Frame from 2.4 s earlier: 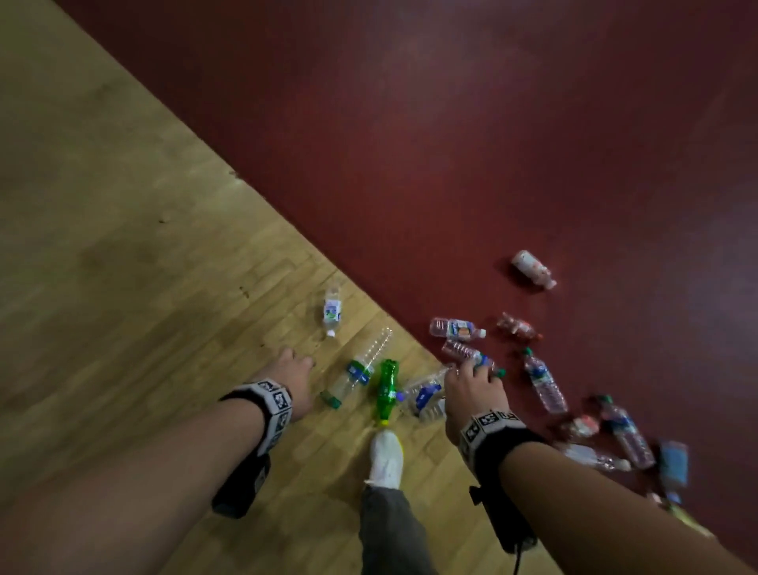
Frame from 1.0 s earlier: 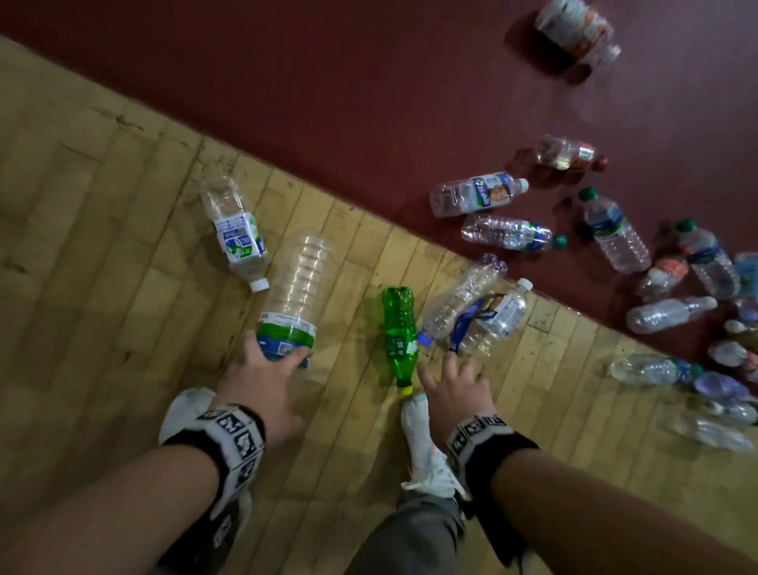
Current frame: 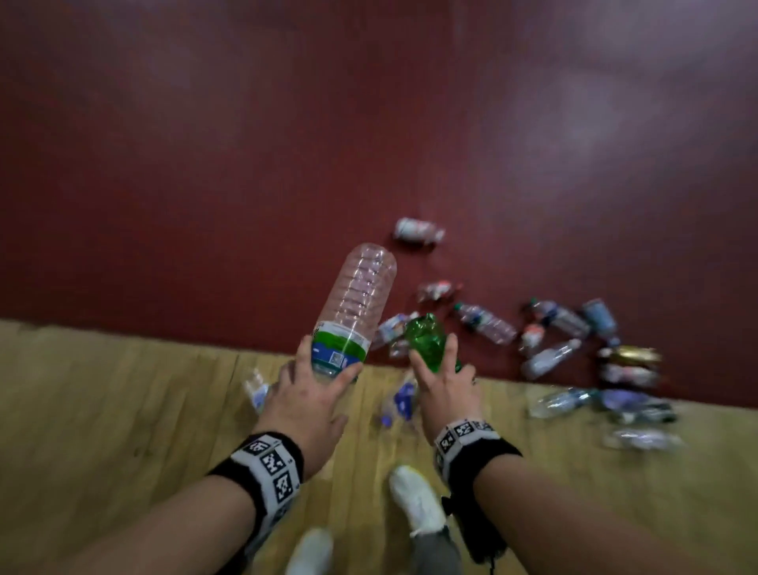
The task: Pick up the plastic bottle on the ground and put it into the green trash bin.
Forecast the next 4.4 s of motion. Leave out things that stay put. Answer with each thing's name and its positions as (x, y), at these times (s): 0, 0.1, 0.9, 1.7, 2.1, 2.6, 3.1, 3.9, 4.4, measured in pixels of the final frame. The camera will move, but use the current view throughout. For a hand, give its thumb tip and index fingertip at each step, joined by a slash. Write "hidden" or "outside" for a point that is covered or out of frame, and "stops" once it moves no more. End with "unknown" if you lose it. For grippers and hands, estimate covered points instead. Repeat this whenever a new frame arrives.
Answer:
large clear bottle with green and blue label: (353, 312) (412, 276) hidden hidden hidden hidden hidden hidden hidden
green soda bottle with yellow cap: (428, 341) (493, 325) hidden hidden hidden hidden hidden hidden hidden
left hand: (353, 410)/(362, 352) (408, 397)/(428, 328) unknown
right hand: (439, 387)/(414, 344) (511, 392)/(477, 331) unknown

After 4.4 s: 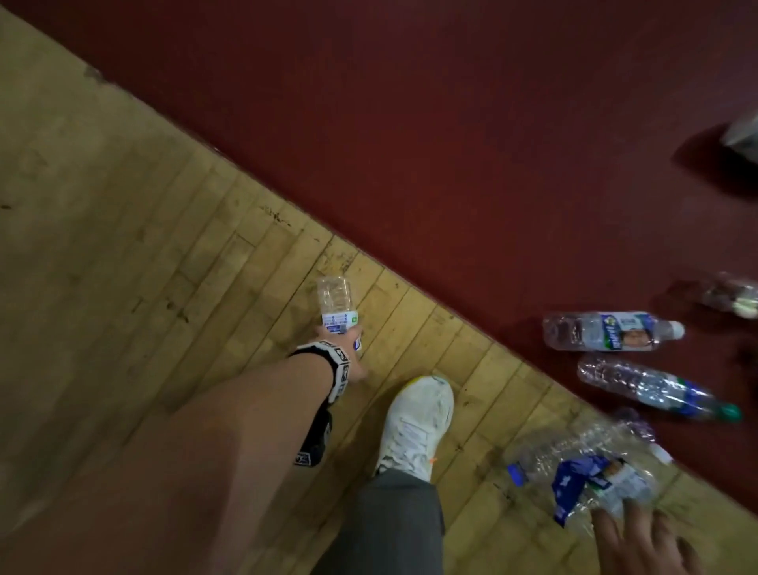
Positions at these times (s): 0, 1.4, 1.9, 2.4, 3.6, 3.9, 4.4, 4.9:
clear bottle with white cap and blue-white label: (339, 311) (507, 355) hidden hidden hidden hidden hidden hidden
crumpled clear bottle with blue cap: (574, 452) (623, 440) hidden hidden hidden hidden hidden hidden
left hand: (364, 370)/(361, 323) (495, 444)/(528, 390) unknown
right hand: (622, 527)/(623, 524) (602, 483)/(605, 426) unknown

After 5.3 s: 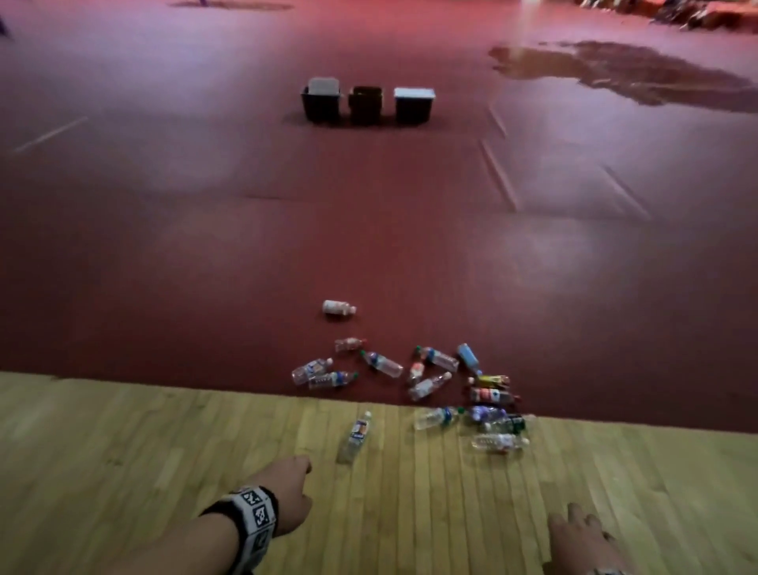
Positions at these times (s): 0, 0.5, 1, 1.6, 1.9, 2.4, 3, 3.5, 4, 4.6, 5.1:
white-capped bottle with blue picture label: (311, 371) (311, 371) (311, 371) (314, 369) (309, 374) (295, 378) (319, 315) (371, 244) (505, 312) outside hidden
ribbed water bottle with green cap: (333, 381) (333, 381) (333, 381) (333, 381) (333, 381) (330, 383) (359, 316) (425, 256) (564, 371) outside hidden
left hand: (312, 494)/(312, 468) (312, 365)/(305, 355) (303, 343)/(295, 334) (302, 378)/(297, 363) (301, 384)/(294, 377) (293, 385)/(284, 380) (314, 323)/(304, 316) (365, 259)/(352, 245) (506, 341)/(485, 323) outside unknown
right hand: (532, 532)/(538, 507) (448, 382)/(441, 368) (385, 365)/(378, 351) (363, 404)/(366, 401) (349, 400)/(351, 387) (334, 379)/(334, 377) (367, 316)/(369, 310) (437, 260)/(439, 247) (578, 397)/(597, 370) outside unknown

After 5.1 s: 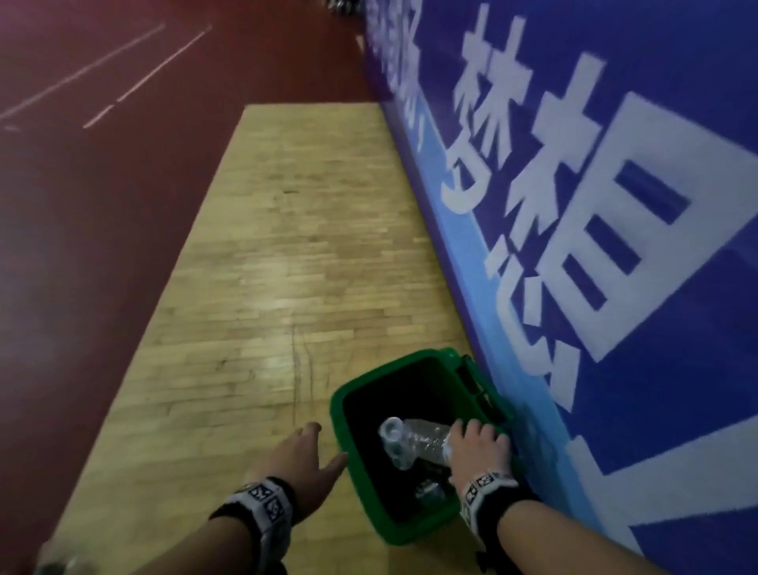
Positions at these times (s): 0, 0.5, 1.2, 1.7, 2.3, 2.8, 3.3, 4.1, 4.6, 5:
ribbed water bottle with green cap: outside outside outside outside outside outside outside (9, 551) (372, 451) hidden
clear bottle with white cap and red-white label: hidden outside outside outside outside outside outside (184, 520) outside (448, 461)
left hand: (344, 453)/(315, 425) outside outside outside outside outside outside outside (363, 482)/(364, 427) (328, 477)/(327, 446)
right hand: (457, 450)/(460, 413) (190, 480)/(177, 441) outside outside outside outside outside (168, 518)/(197, 507) outside/(473, 572) (439, 456)/(438, 427)

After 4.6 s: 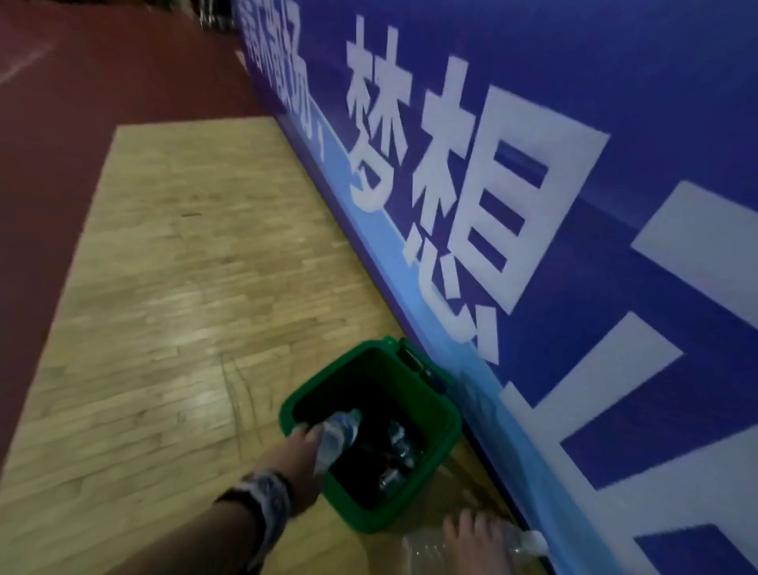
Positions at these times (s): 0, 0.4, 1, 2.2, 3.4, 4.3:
clear bottle with white cap and red-white label: (471, 550) (407, 429) hidden hidden hidden hidden
left hand: (332, 468)/(322, 418) (295, 476)/(287, 447) unknown
right hand: (452, 545)/(448, 519) (399, 426)/(393, 401) outside outside outside outside

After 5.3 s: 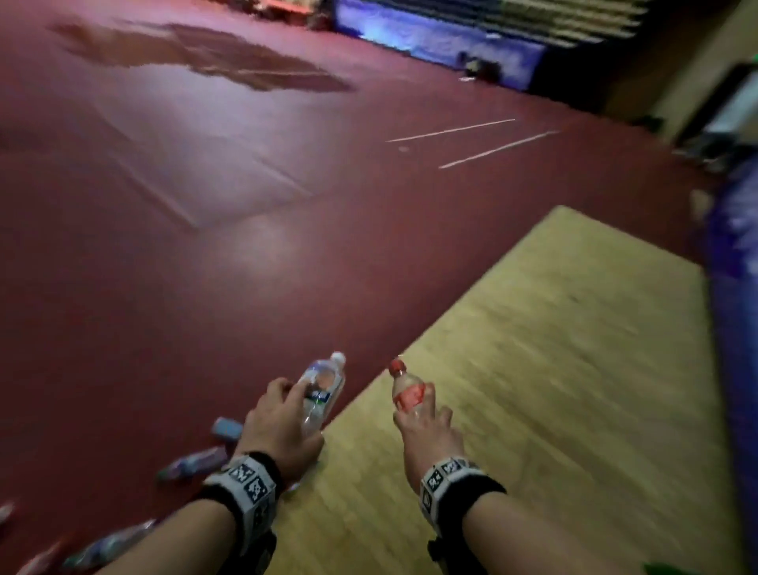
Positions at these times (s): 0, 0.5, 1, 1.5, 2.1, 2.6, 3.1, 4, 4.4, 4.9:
white-capped bottle with blue picture label: (317, 392) outside outside hidden hidden hidden hidden hidden hidden hidden
small bottle with red cap and red label: (409, 391) outside outside hidden hidden hidden hidden hidden hidden hidden
clear bottle with white cap and red-white label: (261, 515) (261, 515) (261, 515) (261, 515) (261, 515) (261, 515) (261, 509) (237, 524) (254, 444) (312, 385)
clear bottle with dark green label: (310, 457) (310, 457) (310, 457) (310, 457) (310, 457) (310, 457) (310, 457) (317, 457) (324, 408) (386, 361)
left hand: (334, 437)/(318, 389) outside outside outside/(498, 560) (254, 565)/(244, 545) (282, 481)/(270, 475) (272, 516)/(268, 504) (259, 527)/(253, 509) (278, 450)/(269, 427) (340, 398)/(307, 375)
right hand: (434, 448)/(409, 419) outside outside outside/(666, 558) (443, 465)/(434, 446) (358, 415)/(353, 405) (344, 446)/(337, 434) (315, 451)/(315, 448) (329, 402)/(328, 397) (402, 362)/(403, 351)

